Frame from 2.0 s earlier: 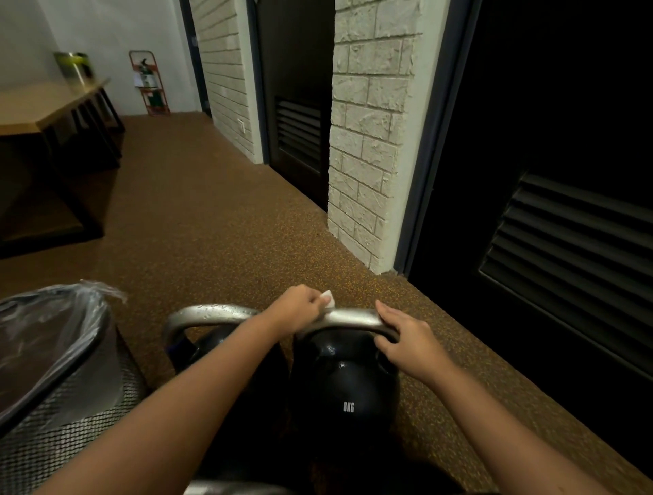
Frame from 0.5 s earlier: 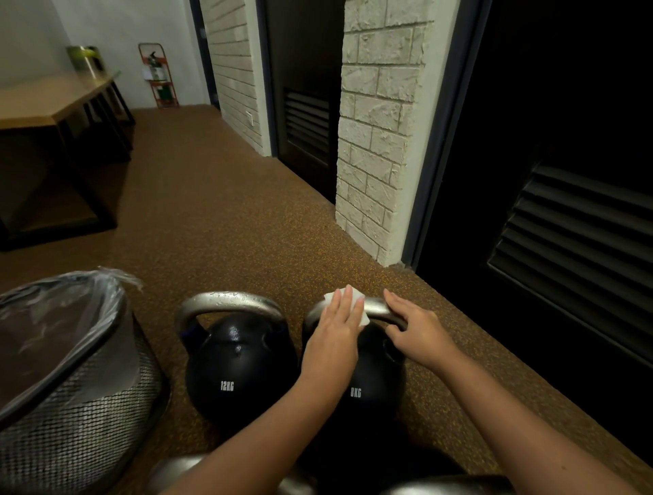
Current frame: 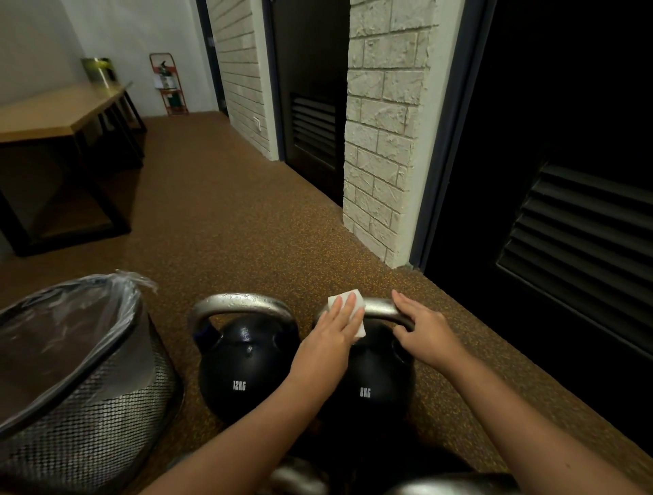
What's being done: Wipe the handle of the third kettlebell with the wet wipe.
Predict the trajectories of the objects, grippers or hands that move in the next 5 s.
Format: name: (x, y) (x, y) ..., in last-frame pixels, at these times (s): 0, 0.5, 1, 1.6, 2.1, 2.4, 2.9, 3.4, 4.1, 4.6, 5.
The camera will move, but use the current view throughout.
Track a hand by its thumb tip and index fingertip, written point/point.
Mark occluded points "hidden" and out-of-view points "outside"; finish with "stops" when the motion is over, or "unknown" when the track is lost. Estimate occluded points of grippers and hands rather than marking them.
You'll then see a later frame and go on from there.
white wet wipe: (347, 309) (367, 312) (359, 324) (355, 326) (379, 328) (353, 325) (345, 325) (326, 290) (337, 301) (322, 302) (325, 304)
left hand: (349, 331)/(363, 293) (356, 330)/(379, 298) (346, 321)/(355, 319) (354, 332)/(352, 326) (374, 335)/(376, 320) (360, 336)/(361, 322) (344, 337)/(344, 333) (320, 304)/(327, 277) (317, 311)/(339, 290) (318, 302)/(326, 304) (320, 306)/(330, 299)
right hand: (394, 324)/(391, 284) (398, 325)/(392, 285) (397, 323)/(391, 285) (407, 331)/(391, 288) (394, 307)/(390, 285) (384, 313)/(391, 287) (388, 305)/(391, 285) stops

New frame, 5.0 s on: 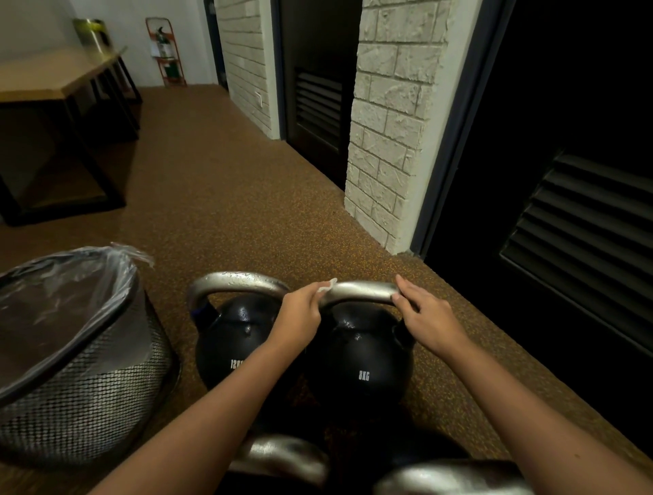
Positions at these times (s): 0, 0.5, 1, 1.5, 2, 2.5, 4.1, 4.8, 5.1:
white wet wipe: (328, 287) (333, 281) (332, 284) (337, 301) (317, 300) (361, 288) (330, 292) (368, 282) (361, 283)
left hand: (323, 289)/(333, 282) (332, 281)/(341, 275) (339, 299)/(338, 275) (354, 312)/(338, 290) (333, 311)/(322, 294) (361, 315)/(371, 276) (353, 278)/(348, 277) (367, 304)/(380, 264) (351, 294)/(365, 266)
right hand: (393, 294)/(395, 271) (393, 290)/(395, 270) (393, 291)/(396, 270) (394, 290)/(395, 271) (395, 289)/(395, 271) (396, 291)/(395, 272) (401, 290)/(395, 270) (408, 290)/(403, 272) (409, 291)/(403, 272)

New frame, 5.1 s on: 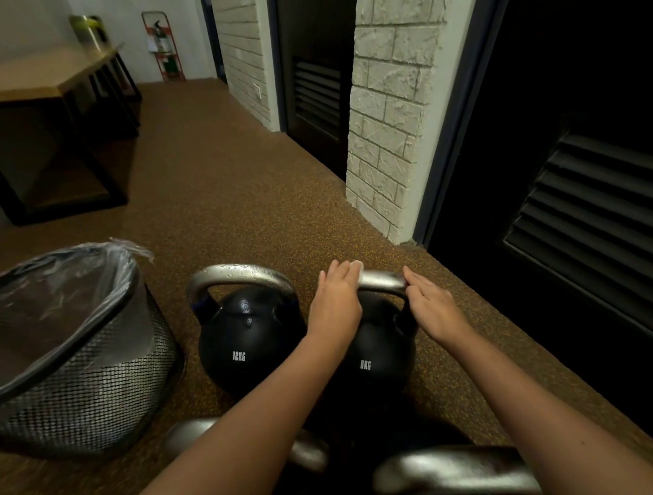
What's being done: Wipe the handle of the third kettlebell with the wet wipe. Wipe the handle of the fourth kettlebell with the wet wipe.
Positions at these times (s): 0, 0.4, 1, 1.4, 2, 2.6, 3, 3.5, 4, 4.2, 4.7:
white wet wipe: (360, 272) (397, 274) (382, 274) (323, 278) (277, 262) (297, 285) (295, 286) (280, 279) (290, 287) (281, 283) (287, 273)
left hand: (350, 284)/(364, 255) (374, 284)/(398, 256) (362, 298)/(384, 271) (317, 276)/(323, 273) (265, 240)/(263, 242) (228, 270)/(240, 255) (228, 267)/(237, 254) stops
right hand: (409, 279)/(403, 261) (412, 284)/(406, 264) (407, 280)/(404, 263) (383, 278)/(383, 259) (278, 262)/(284, 260) (301, 289)/(289, 274) (294, 288)/(288, 266) (293, 296)/(279, 264) (294, 300)/(288, 274) (292, 301)/(280, 269) (292, 278)/(273, 271)

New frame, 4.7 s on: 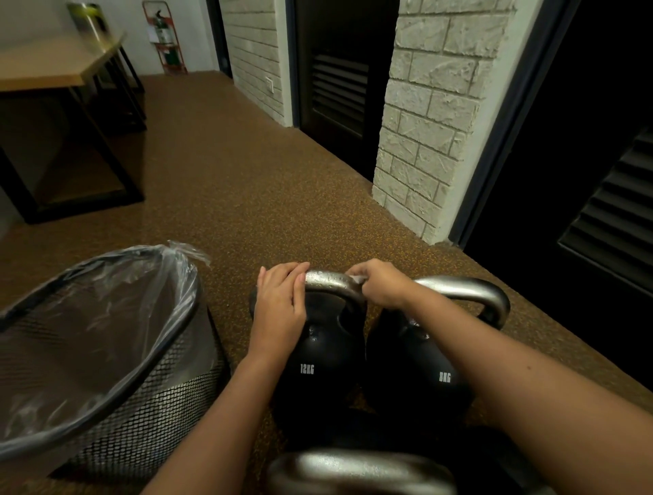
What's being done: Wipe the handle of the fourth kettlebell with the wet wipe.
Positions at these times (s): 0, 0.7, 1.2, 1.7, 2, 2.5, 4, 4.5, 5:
white wet wipe: (358, 279) (364, 309) (348, 302) (359, 305) (354, 304) (350, 300) (350, 276) (353, 279) (343, 276)
right hand: (365, 285)/(341, 276) (362, 320)/(352, 297) (337, 311)/(326, 296) (353, 294)/(355, 312) (342, 297)/(353, 317) (345, 295)/(354, 314) (361, 284)/(336, 278) (370, 292)/(345, 268) (365, 311)/(342, 268)

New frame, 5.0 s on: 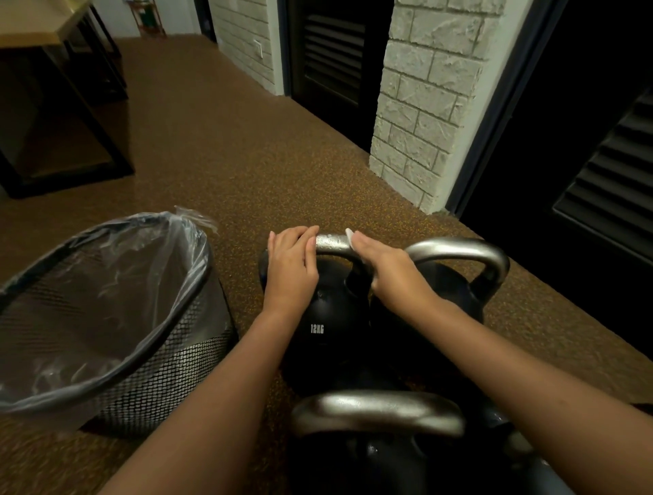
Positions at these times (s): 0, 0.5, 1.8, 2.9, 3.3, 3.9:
white wet wipe: (351, 239) (362, 246) (361, 242) (338, 235) (345, 237) (342, 240)
left hand: (309, 238)/(316, 227) (308, 239)/(316, 226) (308, 239)/(316, 227) (309, 239)/(315, 227) (302, 244)/(302, 221) (304, 253)/(303, 230)
right hand: (373, 272)/(349, 231) (395, 287)/(359, 237) (372, 247)/(346, 235) (367, 264)/(338, 225) (367, 271)/(334, 232) (372, 265)/(334, 241)

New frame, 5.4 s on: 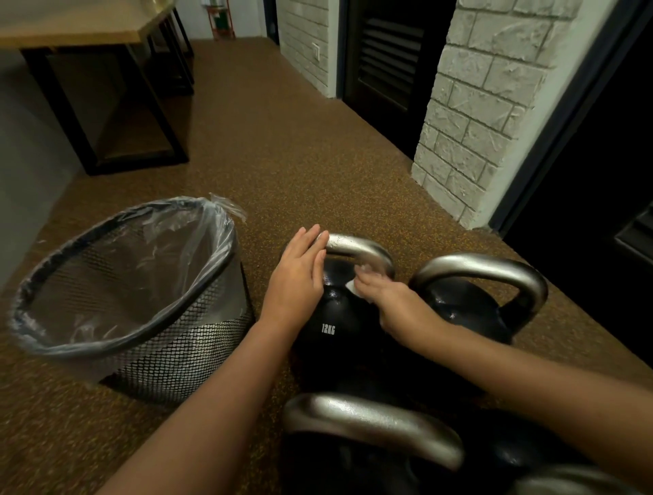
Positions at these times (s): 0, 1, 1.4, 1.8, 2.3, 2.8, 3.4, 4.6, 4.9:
white wet wipe: (354, 287) (359, 260) (366, 263) (417, 263) (391, 273) (362, 235) hidden (364, 250) (356, 236)
right hand: (374, 292)/(354, 274) (346, 254)/(345, 275) (349, 261)/(351, 285) (417, 264)/(407, 251) (400, 281)/(395, 250) (376, 265)/(366, 225) (364, 250)/(357, 235) (378, 290)/(358, 260) (373, 274)/(352, 243)

